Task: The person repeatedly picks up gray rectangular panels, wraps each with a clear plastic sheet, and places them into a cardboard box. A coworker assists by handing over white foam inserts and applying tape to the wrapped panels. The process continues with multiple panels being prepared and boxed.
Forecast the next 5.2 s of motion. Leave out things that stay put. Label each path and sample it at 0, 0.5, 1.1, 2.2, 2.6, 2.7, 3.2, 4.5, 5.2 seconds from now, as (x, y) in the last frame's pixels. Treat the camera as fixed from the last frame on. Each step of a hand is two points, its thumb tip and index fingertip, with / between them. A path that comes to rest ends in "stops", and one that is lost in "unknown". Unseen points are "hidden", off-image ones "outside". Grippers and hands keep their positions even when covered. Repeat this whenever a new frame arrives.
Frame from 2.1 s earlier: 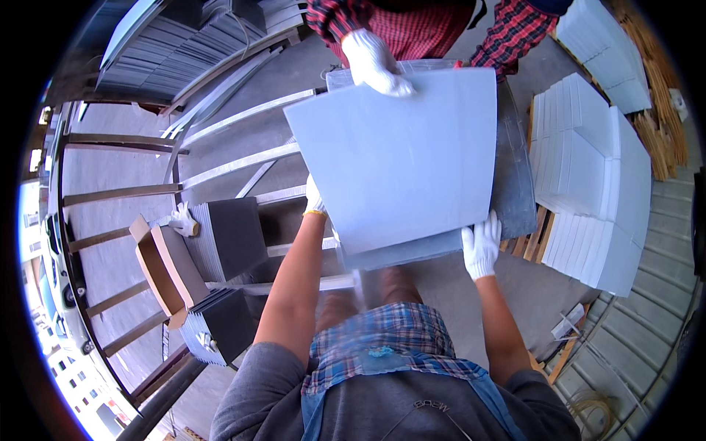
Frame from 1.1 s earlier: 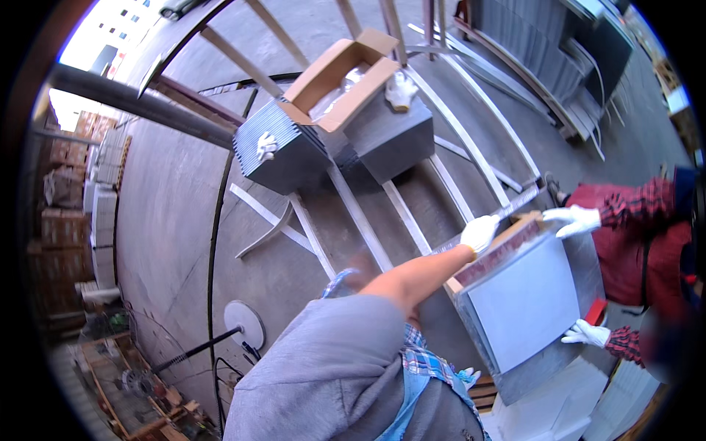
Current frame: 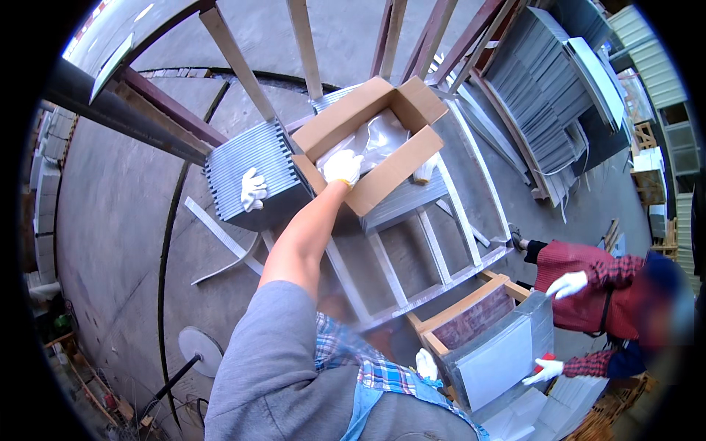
clear plastic sheet: (373, 141) (350, 145) (356, 145) (342, 142) (343, 150) (344, 152) (379, 170) (428, 340) (451, 377)
left hand: (348, 159)/(339, 164) (338, 148)/(349, 154) (351, 145)/(353, 148) (356, 147)/(354, 155) (351, 147)/(352, 162) (355, 150)/(354, 162) (337, 149)/(346, 147) (443, 316)/(474, 318) (467, 375)/(466, 365)
right hand: (422, 352)/(424, 347) (415, 308)/(416, 300) (412, 300)/(412, 294) (349, 170)/(364, 154) (352, 167)/(357, 164) (353, 168)/(358, 166) (383, 189)/(382, 188) (419, 361)/(423, 357) (457, 385)/(470, 381)

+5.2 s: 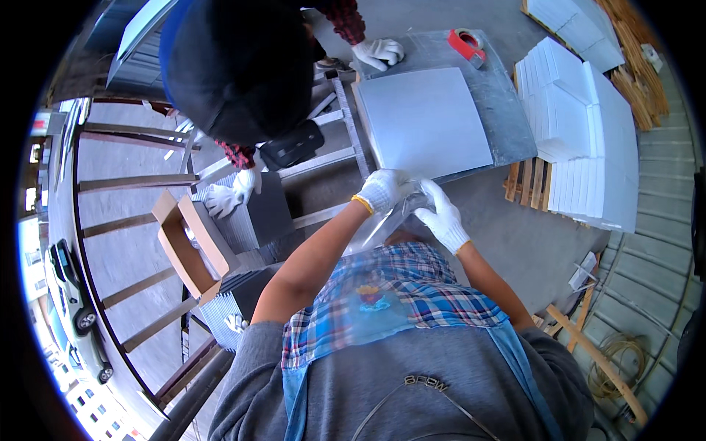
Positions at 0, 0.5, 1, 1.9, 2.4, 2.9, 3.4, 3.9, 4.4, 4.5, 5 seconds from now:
clear plastic sheet: (392, 218) (425, 187) (432, 141) (436, 104) (430, 108) (435, 105) (430, 111) stops
left hand: (413, 189)/(405, 183) (411, 186)/(407, 182) (384, 126)/(382, 124) (389, 90)/(384, 81) (430, 119)/(411, 95) (423, 121)/(408, 95) (408, 109)/(385, 91) stops
right hand: (420, 206)/(426, 185) (460, 155)/(460, 152) (463, 124)/(465, 121) (455, 92)/(456, 89) (455, 90)/(460, 82) (416, 100)/(418, 84) (435, 94)/(442, 77) stops

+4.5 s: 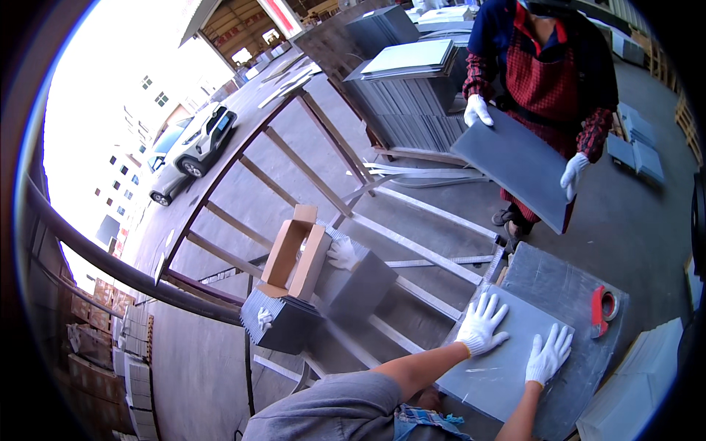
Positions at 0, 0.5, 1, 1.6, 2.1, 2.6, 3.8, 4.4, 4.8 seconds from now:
stack of gray panels: (507, 355) (507, 355) (507, 355) (507, 355) (507, 355) (507, 355) (505, 359) (503, 360) (517, 367)
gray rectangular panel: (515, 165) (515, 165) (515, 165) (515, 165) (515, 165) (524, 349) (491, 363) (513, 380) (529, 379)
left hand: (506, 334)/(505, 304) (505, 332)/(503, 302) (507, 327)/(502, 297) (505, 325)/(501, 297) (489, 325)/(483, 309) (463, 329)/(465, 326) (477, 333)/(468, 335) (472, 337)/(471, 340) (491, 344)/(484, 338)

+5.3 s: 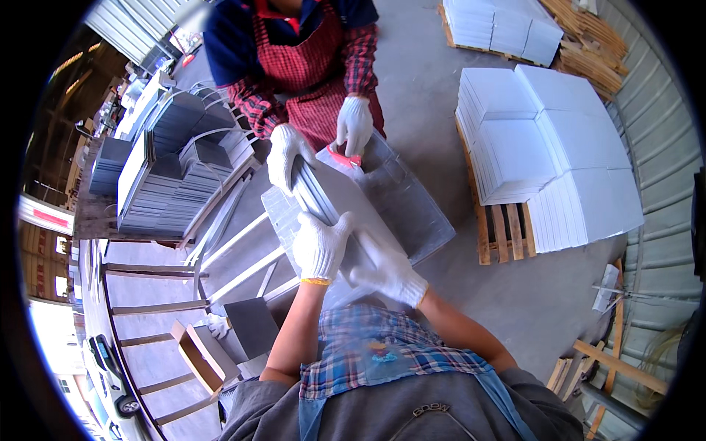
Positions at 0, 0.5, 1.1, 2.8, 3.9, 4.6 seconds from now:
stack of gray panels: (347, 218) (178, 244) (315, 220) (242, 230) (262, 223) (270, 221)
left hand: (349, 216)/(313, 225) (354, 233)/(361, 201) (375, 241)/(400, 208) (390, 237)/(404, 213) (390, 163)/(378, 170) (395, 161)/(381, 166)
right hand: (351, 270)/(357, 230) (373, 262)/(393, 212) (447, 227)/(434, 219) (398, 247)/(425, 216) (404, 249)/(432, 215) (407, 246)/(436, 213)

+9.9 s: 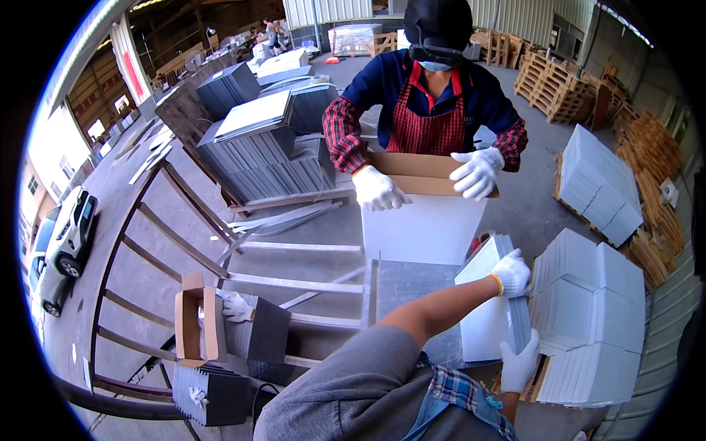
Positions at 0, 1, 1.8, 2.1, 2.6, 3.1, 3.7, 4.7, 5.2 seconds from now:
stack of gray panels: (492, 301) (492, 301) (507, 308) (498, 300) (491, 303) (487, 302) (497, 300) (498, 312) (497, 322)
left hand: (530, 285)/(515, 283) (531, 287)/(519, 284) (537, 286)/(522, 284) (529, 285)/(514, 283) (531, 288)/(518, 285) (528, 286)/(514, 283) (530, 285)/(514, 284) (529, 290)/(516, 284) (548, 257)/(559, 241)
right hand: (505, 346)/(535, 331) (508, 345)/(535, 331) (507, 347)/(548, 337) (498, 346)/(542, 340) (503, 344)/(534, 341) (501, 342)/(528, 341) (500, 344)/(530, 340) (496, 343)/(526, 342) (494, 342)/(524, 342)

